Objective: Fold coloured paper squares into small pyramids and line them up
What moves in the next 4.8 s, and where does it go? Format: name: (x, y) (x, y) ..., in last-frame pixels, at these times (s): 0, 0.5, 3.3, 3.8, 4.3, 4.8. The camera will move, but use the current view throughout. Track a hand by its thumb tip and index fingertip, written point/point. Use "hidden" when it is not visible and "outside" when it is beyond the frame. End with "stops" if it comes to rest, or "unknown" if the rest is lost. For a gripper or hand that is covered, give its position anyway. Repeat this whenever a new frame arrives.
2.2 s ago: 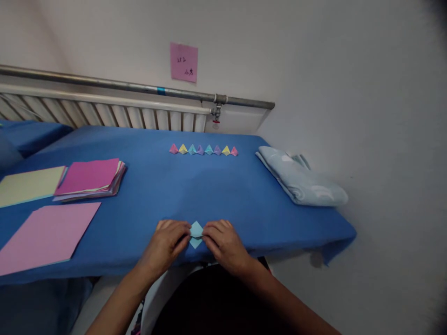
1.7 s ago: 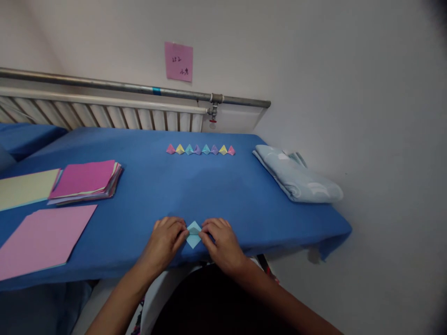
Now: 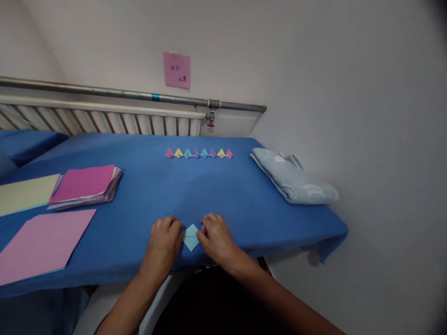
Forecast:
light blue folded paper: (192, 237) (194, 235) (185, 213) (194, 220) (196, 223) (194, 236)
left hand: (184, 229)/(185, 229) (194, 247)/(198, 235) (180, 211)/(176, 217) (190, 220)/(188, 217) (193, 222)/(192, 226) (185, 242)/(194, 240)
right hand: (202, 229)/(202, 233) (200, 231)/(205, 234) (200, 223)/(197, 219) (197, 227)/(198, 232) (201, 225)/(199, 230) (203, 243)/(195, 238)

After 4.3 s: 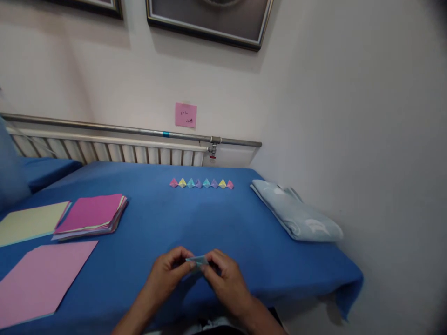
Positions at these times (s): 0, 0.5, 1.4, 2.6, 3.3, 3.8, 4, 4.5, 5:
light blue folded paper: (198, 262) (195, 278) (196, 273) (198, 276) (197, 276) stops
left hand: (195, 261)/(193, 265) (185, 286)/(195, 283) (188, 279)/(191, 282) (188, 280)/(199, 275) (188, 280)/(197, 278) (192, 277)/(193, 280) (191, 274)/(193, 274) (187, 274)/(186, 279) (188, 271)/(183, 277)
right hand: (203, 265)/(201, 271) (204, 287)/(196, 280) (207, 280)/(204, 283) (207, 282)/(199, 272) (207, 282)/(204, 283) (207, 274)/(206, 282) stops

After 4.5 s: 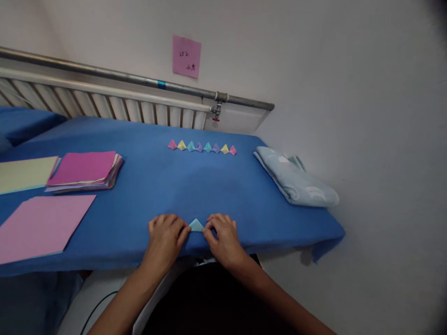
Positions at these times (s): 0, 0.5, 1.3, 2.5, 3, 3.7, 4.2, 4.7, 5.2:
left hand: (188, 226)/(186, 230) (188, 224)/(184, 228) (187, 224)/(183, 228) (186, 234)/(200, 230) (168, 234)/(177, 230) (180, 225)/(182, 228) (180, 223)/(180, 224) (181, 225)/(179, 223) (181, 225)/(177, 221)
right hand: (206, 226)/(206, 232) (205, 226)/(207, 231) (206, 225)/(208, 230) (209, 226)/(212, 228) (196, 224)/(193, 221) (193, 227)/(192, 221) (192, 227)/(192, 221) (192, 227)/(193, 221) (200, 228)/(196, 222)

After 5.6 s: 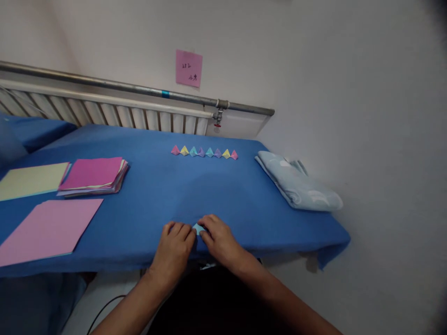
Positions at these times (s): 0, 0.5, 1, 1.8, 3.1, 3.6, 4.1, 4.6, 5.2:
light blue folded paper: (198, 229) (196, 230) (195, 225) (194, 220) (198, 218) (197, 211) (199, 212) stops
left hand: (188, 235)/(197, 230) (175, 237)/(187, 223) (178, 230)/(181, 223) (202, 220)/(198, 223) (197, 222)/(201, 223) (197, 213)/(200, 209) (195, 214)/(197, 209) (197, 213)/(195, 211) (196, 215)/(195, 213)
right hand: (202, 230)/(195, 225) (199, 234)/(195, 228) (199, 230)/(193, 226) (200, 224)/(196, 225) (205, 221)/(200, 223) (205, 214)/(197, 214) (205, 211)/(198, 209) (204, 213)/(198, 213) (207, 215)/(200, 214)

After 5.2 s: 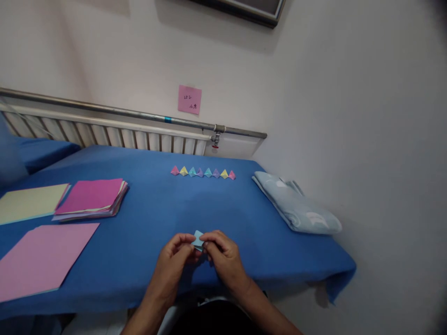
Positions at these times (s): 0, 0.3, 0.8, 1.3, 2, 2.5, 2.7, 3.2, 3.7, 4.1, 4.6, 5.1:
light blue folded paper: (198, 241) (197, 243) (202, 249) (207, 252) (212, 272) (213, 266) (214, 259) (212, 261) (211, 262) (212, 265) (205, 266) (202, 270)
left hand: (195, 242)/(193, 239) (199, 243)/(192, 242) (202, 251)/(195, 251) (205, 258)/(208, 258) (199, 270)/(212, 271) (212, 271)/(207, 280) (214, 271)/(207, 282) (210, 270)/(204, 286) (212, 268)/(204, 286) (209, 264)/(208, 287) (207, 265)/(200, 285) (201, 257)/(195, 275)
right hand: (206, 241)/(199, 240) (208, 248)/(198, 246) (204, 248)/(203, 258) (213, 253)/(206, 256) (218, 273)/(211, 266) (217, 255)/(217, 268) (217, 246)/(219, 260) (214, 247)/(217, 260) (213, 250)/(218, 266) (213, 252)/(217, 266) (205, 255)/(208, 269) (203, 261)/(210, 273)

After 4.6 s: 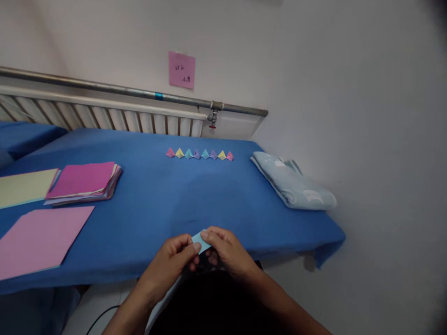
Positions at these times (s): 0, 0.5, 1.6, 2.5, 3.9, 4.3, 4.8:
light blue folded paper: (201, 242) (198, 246) (189, 241) stops
left hand: (203, 240)/(196, 259) (197, 234)/(191, 249) (179, 246)/(190, 244) (182, 248)/(188, 242) (184, 237)/(180, 243) (183, 233)/(180, 240) (182, 234)/(179, 241)
right hand: (201, 232)/(204, 244) (199, 237)/(206, 248) (192, 252)/(187, 242) (192, 246)/(188, 243) (195, 237)/(195, 242) (194, 234)/(198, 240) (194, 234)/(198, 239)

